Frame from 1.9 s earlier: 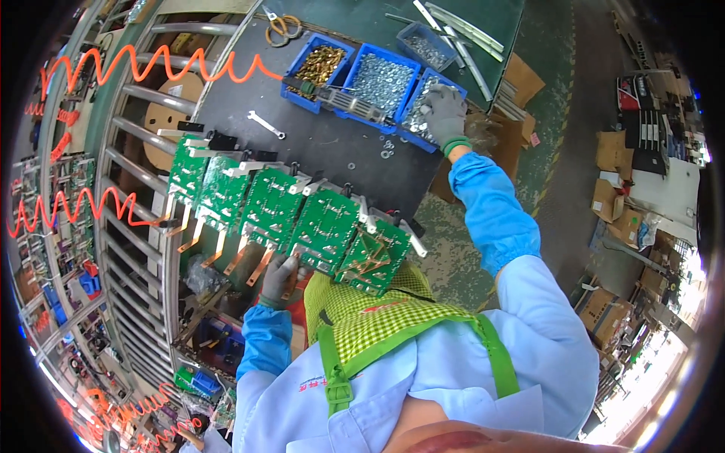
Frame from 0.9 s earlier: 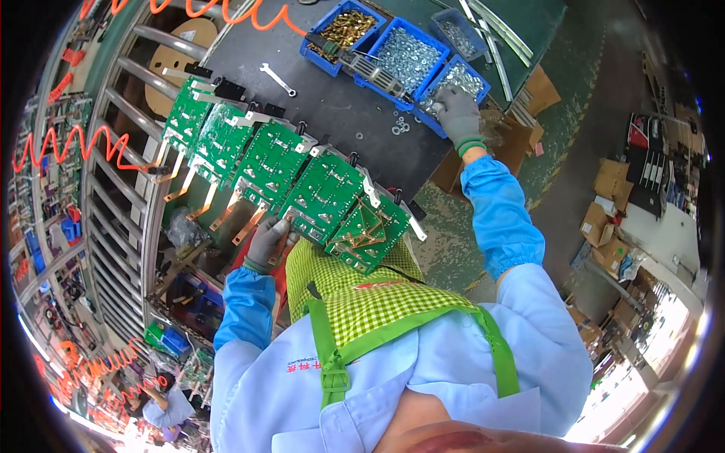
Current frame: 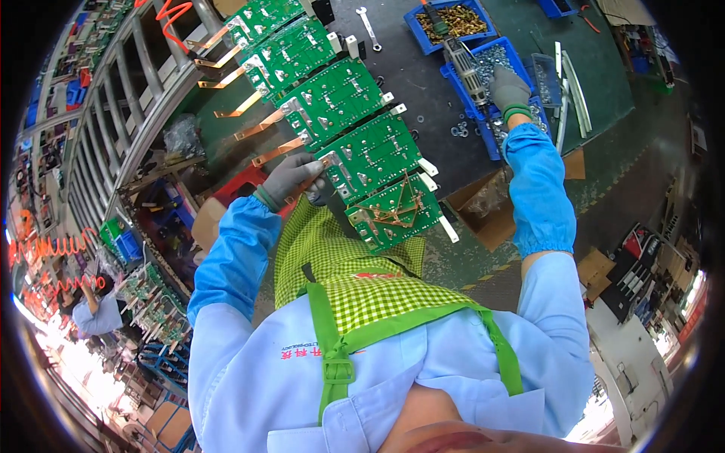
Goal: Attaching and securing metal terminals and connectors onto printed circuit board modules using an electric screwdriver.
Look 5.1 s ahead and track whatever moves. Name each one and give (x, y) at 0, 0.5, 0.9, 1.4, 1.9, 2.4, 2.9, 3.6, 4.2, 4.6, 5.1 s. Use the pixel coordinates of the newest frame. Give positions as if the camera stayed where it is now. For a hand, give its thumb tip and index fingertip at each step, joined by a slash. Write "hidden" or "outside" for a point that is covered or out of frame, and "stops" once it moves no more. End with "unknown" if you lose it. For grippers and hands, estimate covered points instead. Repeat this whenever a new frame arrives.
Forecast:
copper terminal strip with yellow wire: hidden hidden hidden hidden hidden hidden hidden hidden (380, 223) (366, 214) (357, 206)
left hand: (318, 164)/(324, 167) (326, 163)/(331, 166) (332, 162)/(340, 163) (336, 162)/(341, 167) (338, 161)/(343, 164) (337, 163)/(344, 166) (336, 165)/(343, 166) (313, 162)/(327, 166) (339, 191)/(344, 195) (351, 177)/(356, 182) (351, 179)/(359, 185)
right hand: (496, 78)/(498, 77) (386, 155)/(387, 140) (337, 154)/(344, 149) (339, 156)/(347, 150) (339, 157)/(344, 148) (338, 160)/(347, 154) (331, 163)/(344, 152) (374, 199)/(391, 195) (405, 210)/(414, 211) (380, 227)/(393, 237) (364, 223)/(377, 231)

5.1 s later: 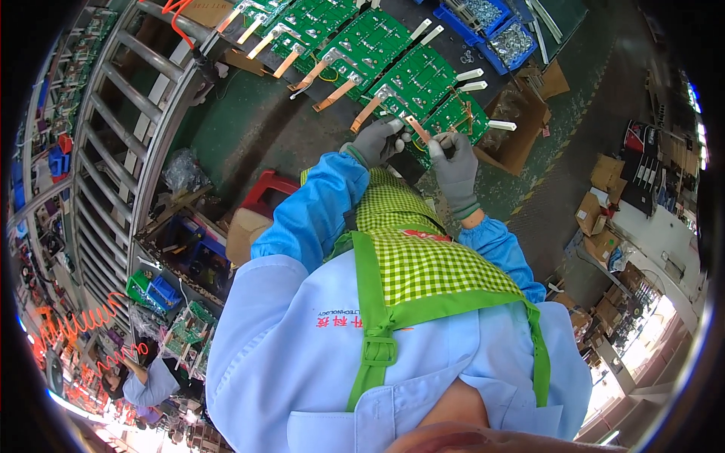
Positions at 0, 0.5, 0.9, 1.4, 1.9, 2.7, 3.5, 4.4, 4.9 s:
copper terminal strip with yellow wire: (419, 130) (398, 145) (389, 138) (369, 147) (368, 153) hidden (390, 142) (396, 138) (397, 139)
left hand: (395, 119)/(404, 124) (408, 124)/(409, 131) (402, 124)/(400, 134) (384, 131)/(384, 138) (384, 134)/(385, 141) (393, 131)/(394, 137) (401, 125)/(402, 128) (405, 126)/(407, 127) (406, 125)/(409, 126)
right hand: (431, 143)/(444, 147) (394, 160)/(403, 154) (529, 82)/(532, 78) (500, 53)/(505, 48) (512, 34)/(516, 33) (477, 13)/(473, 11) (408, 116)/(407, 106) (412, 120)/(410, 111) (411, 120)/(412, 115)

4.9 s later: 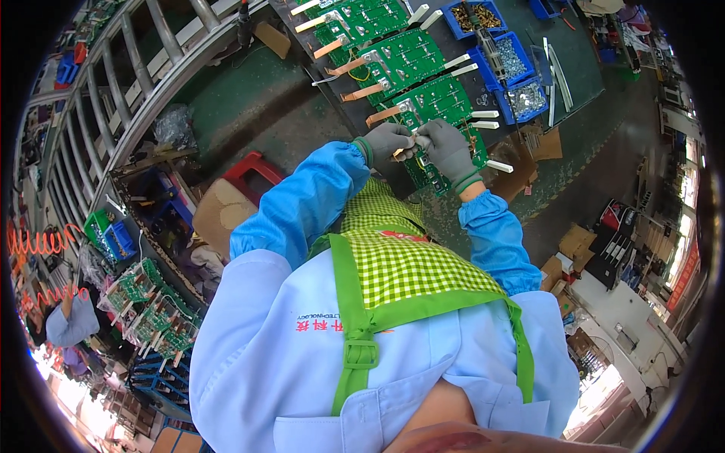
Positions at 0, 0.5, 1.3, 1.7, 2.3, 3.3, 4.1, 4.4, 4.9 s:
copper terminal strip: hidden hidden hidden hidden hidden (454, 165) (407, 186) (403, 191) (411, 229)
left hand: (413, 142)/(414, 145) (411, 144)/(415, 145) (415, 143)/(417, 143) (415, 143)/(420, 143) (414, 143)/(416, 147) (391, 168)/(398, 162) (383, 158)/(387, 159) (405, 158)/(408, 159) (398, 153)/(400, 155)
right hand: (420, 139)/(422, 134) (415, 133)/(426, 133) (417, 134)/(430, 132) (416, 134)/(430, 132) (418, 141)/(427, 138) (475, 159)/(478, 157) (402, 195)/(414, 161) (403, 199)/(411, 174) (407, 210)/(404, 206)

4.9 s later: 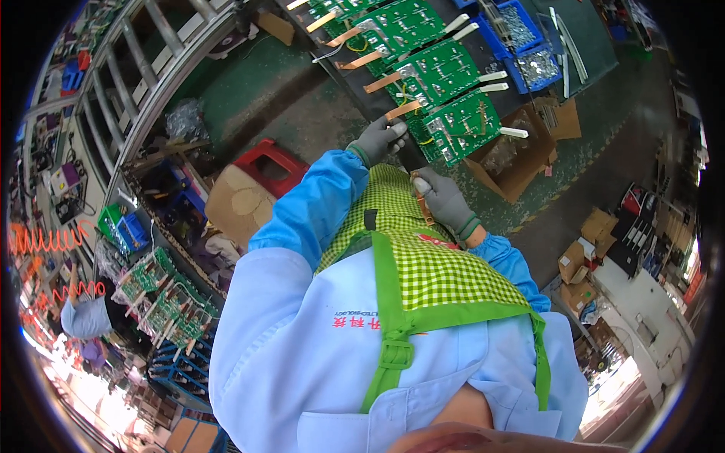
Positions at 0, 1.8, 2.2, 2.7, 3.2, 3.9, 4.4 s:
copper terminal strip: (423, 203) (408, 140) (395, 145) hidden hidden (408, 140) (411, 144)
left hand: (406, 124)/(409, 127) (423, 131)/(419, 141) (403, 137)/(402, 147) (402, 139)/(401, 146) (413, 139)/(410, 145) (418, 132)/(417, 139) (425, 130)/(426, 132)
right hand: (417, 182)/(414, 179) (541, 117)/(533, 106) (537, 78)/(542, 73) (551, 53)/(552, 51) (502, 38)/(499, 33) (493, 113)/(492, 105) (434, 127)/(435, 118)

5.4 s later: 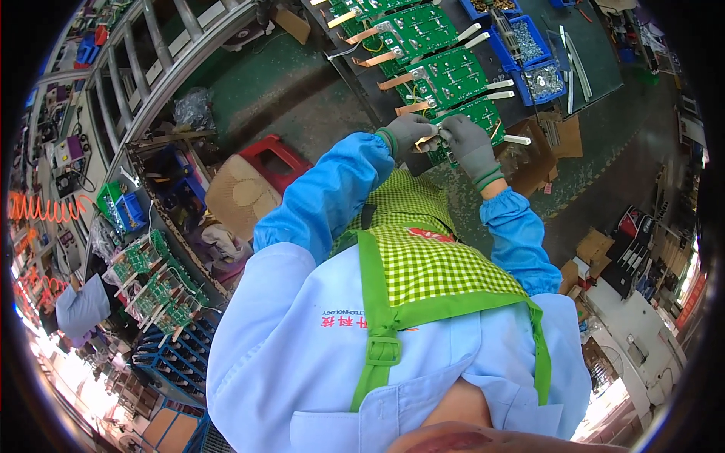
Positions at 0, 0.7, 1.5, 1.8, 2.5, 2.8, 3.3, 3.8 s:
copper terminal strip with yellow wire: hidden hidden hidden hidden hidden (477, 164) (462, 174) (446, 176)
left hand: (436, 128)/(435, 134) (434, 133)/(435, 134) (431, 137)/(436, 135) (430, 135)/(436, 132) (404, 166)/(411, 165) (436, 160)/(441, 163) (440, 155)/(447, 164) (448, 163)/(453, 163)
right hand: (446, 133)/(445, 127) (443, 132)/(443, 126) (440, 128)/(446, 124) (439, 127)/(446, 123) (490, 124)/(499, 121) (500, 161)/(503, 166) (476, 188)/(478, 191) (440, 193)/(449, 193)

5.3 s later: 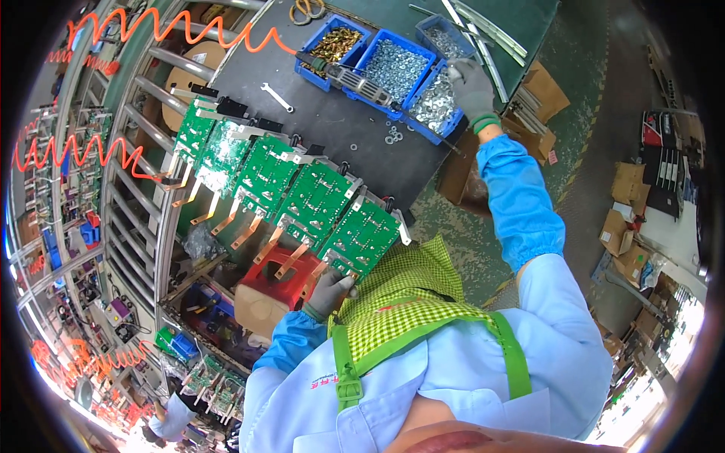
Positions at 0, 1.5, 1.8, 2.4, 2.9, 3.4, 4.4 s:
copper terminal strip with yellow wire: (344, 289) (354, 279) (357, 279) stops
left hand: (351, 280)/(355, 275) (360, 269)/(365, 266) (362, 268)/(367, 265) (363, 266)/(368, 266) (365, 264)/(370, 263) (364, 268)/(370, 265) (362, 269)/(370, 264)
right hand: (449, 73)/(447, 66) (368, 278)/(373, 272) (361, 274)/(364, 266) (362, 260)/(365, 253) (364, 268)/(366, 261) (363, 271)/(364, 263) (359, 267)/(370, 260)

